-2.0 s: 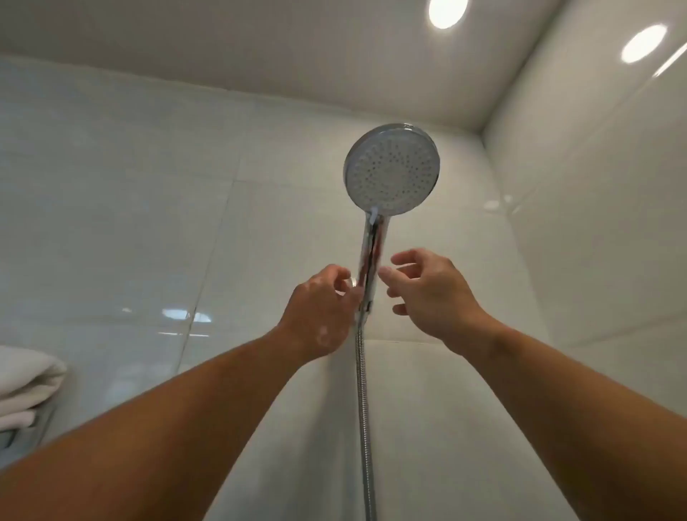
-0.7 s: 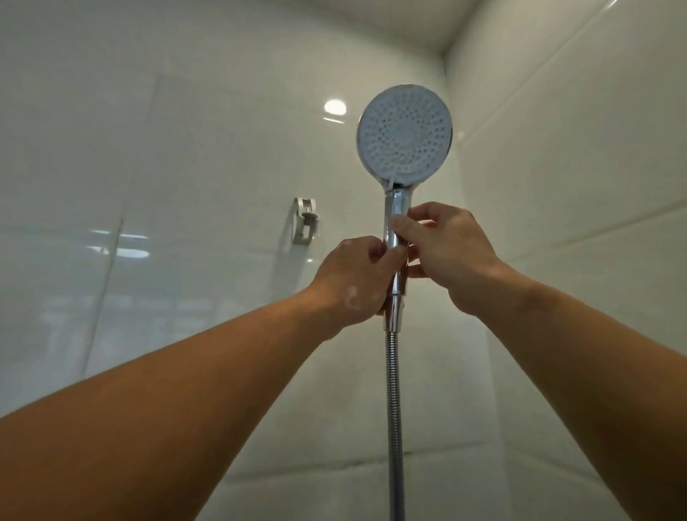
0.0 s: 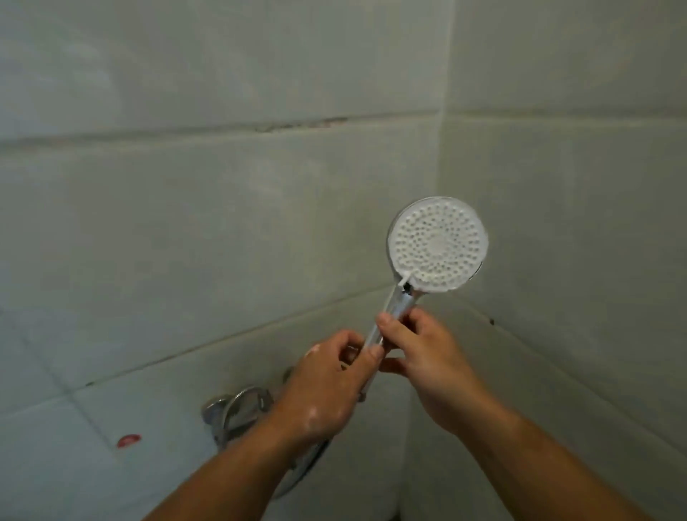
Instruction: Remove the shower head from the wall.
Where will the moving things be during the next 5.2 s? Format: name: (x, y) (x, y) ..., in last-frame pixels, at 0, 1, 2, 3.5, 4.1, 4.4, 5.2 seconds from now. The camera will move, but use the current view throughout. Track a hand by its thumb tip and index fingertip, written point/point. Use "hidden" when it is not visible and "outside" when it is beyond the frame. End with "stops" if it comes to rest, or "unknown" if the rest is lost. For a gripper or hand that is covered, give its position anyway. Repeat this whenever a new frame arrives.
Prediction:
chrome handheld shower head: (424, 269) (427, 461) (485, 480) (495, 481) stops
flexible metal shower hose: (304, 471) (241, 505) (253, 509) outside outside (259, 500) (248, 520)
left hand: (381, 342)/(377, 357) outside outside outside outside outside outside
right hand: (377, 315)/(373, 328) (382, 457)/(381, 488) (431, 467)/(430, 493) (441, 467)/(438, 493) (441, 469)/(440, 497) (439, 473)/(442, 503) (439, 475)/(440, 504)

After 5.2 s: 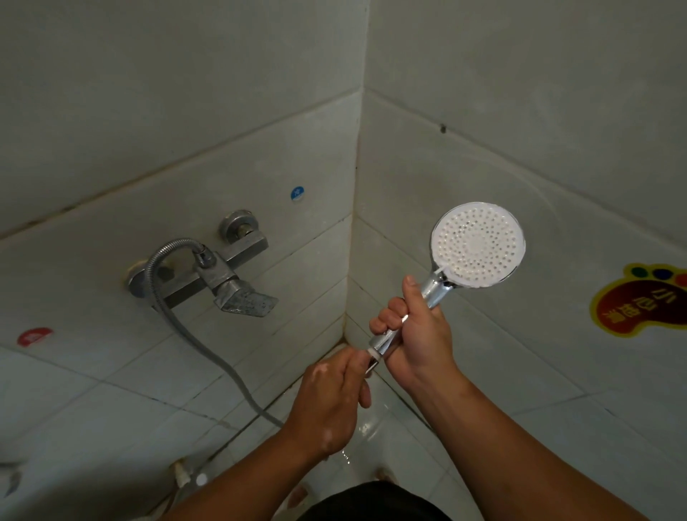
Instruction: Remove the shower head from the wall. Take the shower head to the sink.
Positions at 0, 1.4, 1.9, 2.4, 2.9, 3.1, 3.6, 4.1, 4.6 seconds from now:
chrome handheld shower head: (458, 266) (458, 255) (467, 255) (418, 319) (387, 384) (380, 393) (371, 391) (369, 373) (274, 481)
flexible metal shower hose: (222, 364) (223, 351) (224, 349) (234, 352) (285, 394) (282, 408) (280, 412) (262, 376) (262, 376)
left hand: (363, 349)/(369, 383) (372, 354)/(368, 362) (358, 350)/(356, 375) (346, 391)/(345, 393) (339, 429)/(335, 430) (337, 433)/(333, 431) (324, 427)/(325, 423) (318, 461)/(315, 469) outside
right hand: (403, 277)/(408, 297) (402, 266)/(405, 285) (412, 266)/(415, 286) (386, 337)/(392, 350) (371, 399)/(375, 408) (365, 410)/(370, 417) (359, 408)/(364, 414) (365, 403)/(378, 409) (323, 509)/(321, 502)

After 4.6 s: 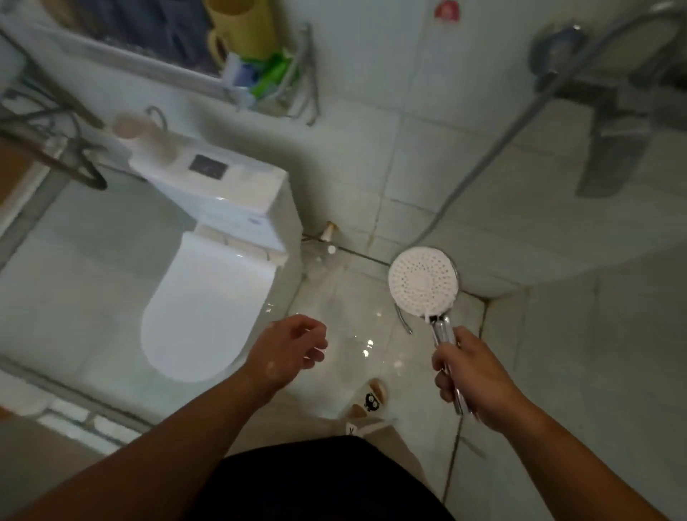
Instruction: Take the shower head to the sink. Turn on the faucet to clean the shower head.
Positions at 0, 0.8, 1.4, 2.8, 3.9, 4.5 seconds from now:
chrome handheld shower head: (430, 303) outside outside outside outside outside
left hand: (321, 334)/(325, 338) outside outside outside outside outside
right hand: (437, 358)/(440, 354) outside outside outside outside outside

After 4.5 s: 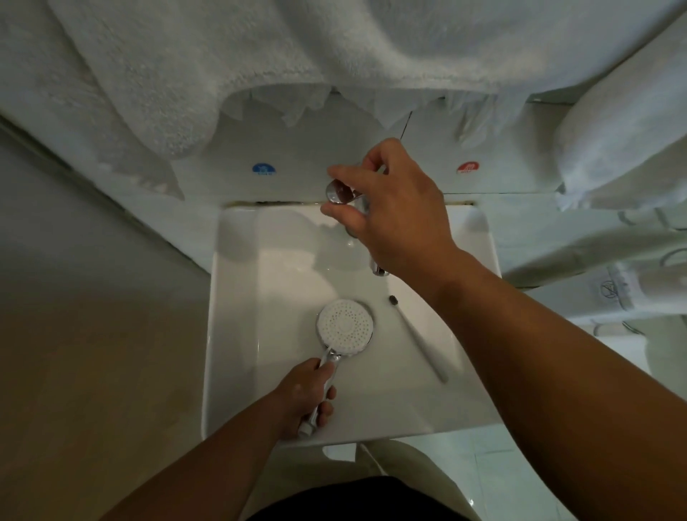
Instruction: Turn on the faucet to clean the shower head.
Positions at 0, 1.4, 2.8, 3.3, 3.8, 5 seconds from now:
chrome handheld shower head: (338, 344) (333, 346) (319, 349) stops
chrome sink faucet lever: (354, 187) (367, 167) stops
toothbrush with dark bristles: (419, 339) (419, 339) (365, 344) (365, 353) stops
left hand: (333, 360)/(336, 376) (327, 365)/(331, 377) (313, 362)/(311, 383) stops
right hand: (325, 202)/(333, 169) (374, 217)/(391, 178) (383, 346)/(369, 328) (382, 356)/(367, 334) (381, 358)/(368, 336) (378, 366)/(364, 341)

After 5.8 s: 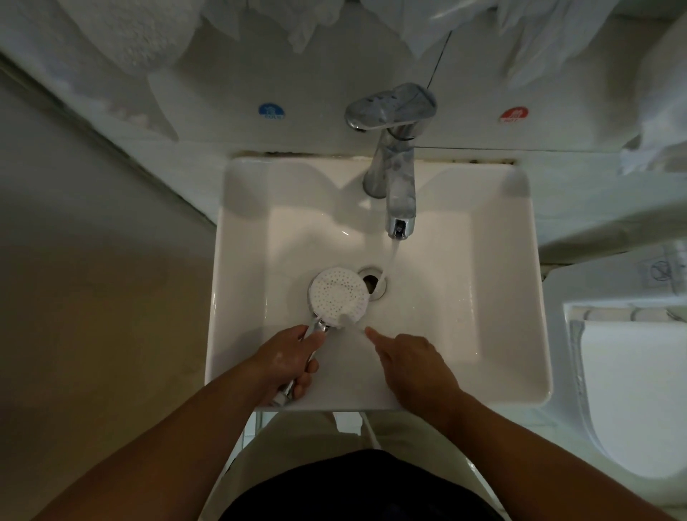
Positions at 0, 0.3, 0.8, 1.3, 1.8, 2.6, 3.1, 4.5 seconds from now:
toothbrush with dark bristles: (364, 332) (362, 334) (381, 318) (383, 298) (384, 316) (373, 291) (375, 294) (365, 284)
right hand: (383, 342)/(368, 316) (379, 346)/(367, 317) (391, 330)/(383, 305) (392, 309)/(383, 288) (400, 327)/(391, 306) (382, 305)/(375, 282) (387, 311)/(376, 285) (375, 303)/(367, 273)

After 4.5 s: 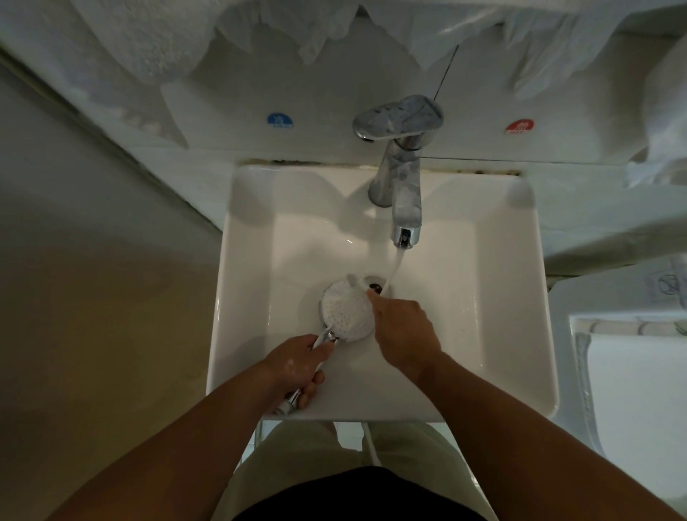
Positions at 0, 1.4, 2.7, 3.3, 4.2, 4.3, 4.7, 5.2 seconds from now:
toothbrush with dark bristles: (368, 292) (360, 300) (354, 320) (354, 326) (359, 333) (351, 333) (375, 336) (363, 347)
right hand: (379, 312)/(371, 281) (377, 313)/(364, 287) (371, 328)/(359, 304) (372, 333)/(357, 308) (374, 342)/(361, 316) (368, 346)/(354, 317) (394, 346)/(377, 319) (380, 359)/(362, 330)

